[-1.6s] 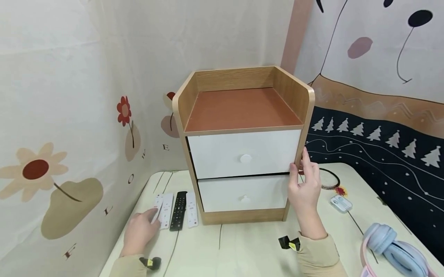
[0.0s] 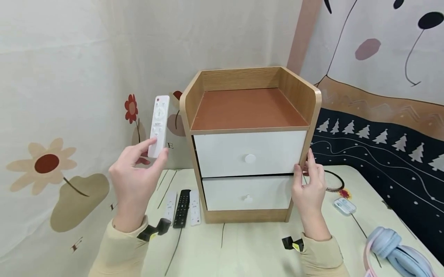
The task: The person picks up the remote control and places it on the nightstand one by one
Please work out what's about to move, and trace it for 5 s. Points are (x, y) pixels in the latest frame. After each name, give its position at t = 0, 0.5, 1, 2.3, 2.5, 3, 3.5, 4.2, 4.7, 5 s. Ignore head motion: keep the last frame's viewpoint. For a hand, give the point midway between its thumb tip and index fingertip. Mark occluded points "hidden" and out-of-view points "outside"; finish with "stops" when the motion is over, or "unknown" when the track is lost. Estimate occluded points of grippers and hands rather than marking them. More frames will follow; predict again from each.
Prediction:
white remote control: (159, 127) (194, 100) (250, 106) (271, 107) (274, 106) stops
left hand: (153, 145) (187, 125) (238, 122) (268, 111) (269, 111) (269, 110) (258, 107) (197, 140) (165, 167) (164, 180)

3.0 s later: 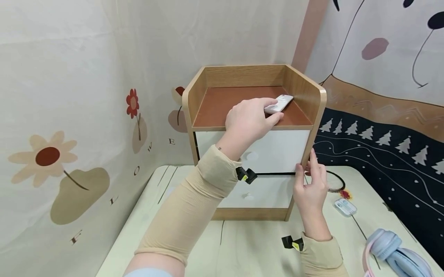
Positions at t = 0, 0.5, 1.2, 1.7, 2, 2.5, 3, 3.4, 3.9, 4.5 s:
left hand: (273, 108) (262, 105) (199, 137) (166, 163) (164, 176) (165, 191) (165, 202) (162, 204) (161, 205) (159, 196)

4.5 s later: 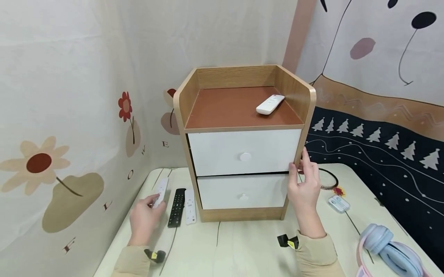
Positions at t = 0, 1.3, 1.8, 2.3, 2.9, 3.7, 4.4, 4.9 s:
long white remote control: (160, 193) (159, 132) (160, 94) (224, 93) (246, 103) (258, 104) stops
left hand: (154, 199) (151, 143) (154, 112) (212, 108) (233, 114) (254, 112) (256, 111) (251, 111)

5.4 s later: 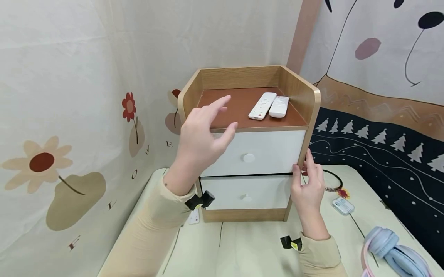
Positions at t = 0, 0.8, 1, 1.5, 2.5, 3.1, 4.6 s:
black remote control: (180, 210) (180, 210) (180, 210) (180, 210) (182, 205) (180, 204) (173, 180)
left hand: (226, 111) (169, 138) (165, 150) (167, 174) (173, 194) (176, 204) (167, 186)

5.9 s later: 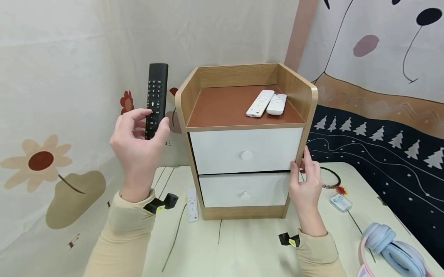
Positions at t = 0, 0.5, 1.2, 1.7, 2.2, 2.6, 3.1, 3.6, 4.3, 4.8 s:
black remote control: (156, 101) (184, 91) (237, 102) (240, 103) (245, 104) stops
left hand: (151, 115) (177, 108) (226, 114) (228, 111) (236, 111) (244, 110) (245, 109) (239, 109) (196, 124) (165, 151)

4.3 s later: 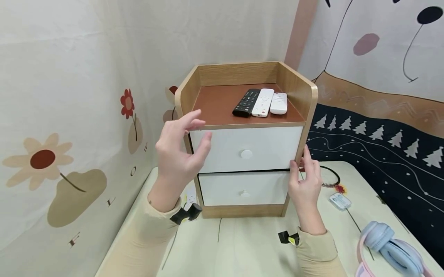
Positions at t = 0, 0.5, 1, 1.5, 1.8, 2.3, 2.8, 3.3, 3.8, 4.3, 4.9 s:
slim white remote control: (191, 199) (191, 199) (191, 199) (191, 199) (191, 199) (191, 201) (188, 200) (188, 200) (183, 189) (168, 150) (158, 113)
left hand: (197, 122) (167, 148) (177, 172) (184, 187) (185, 192) (187, 197) (182, 201) (180, 204) (175, 190) (164, 155) (153, 126)

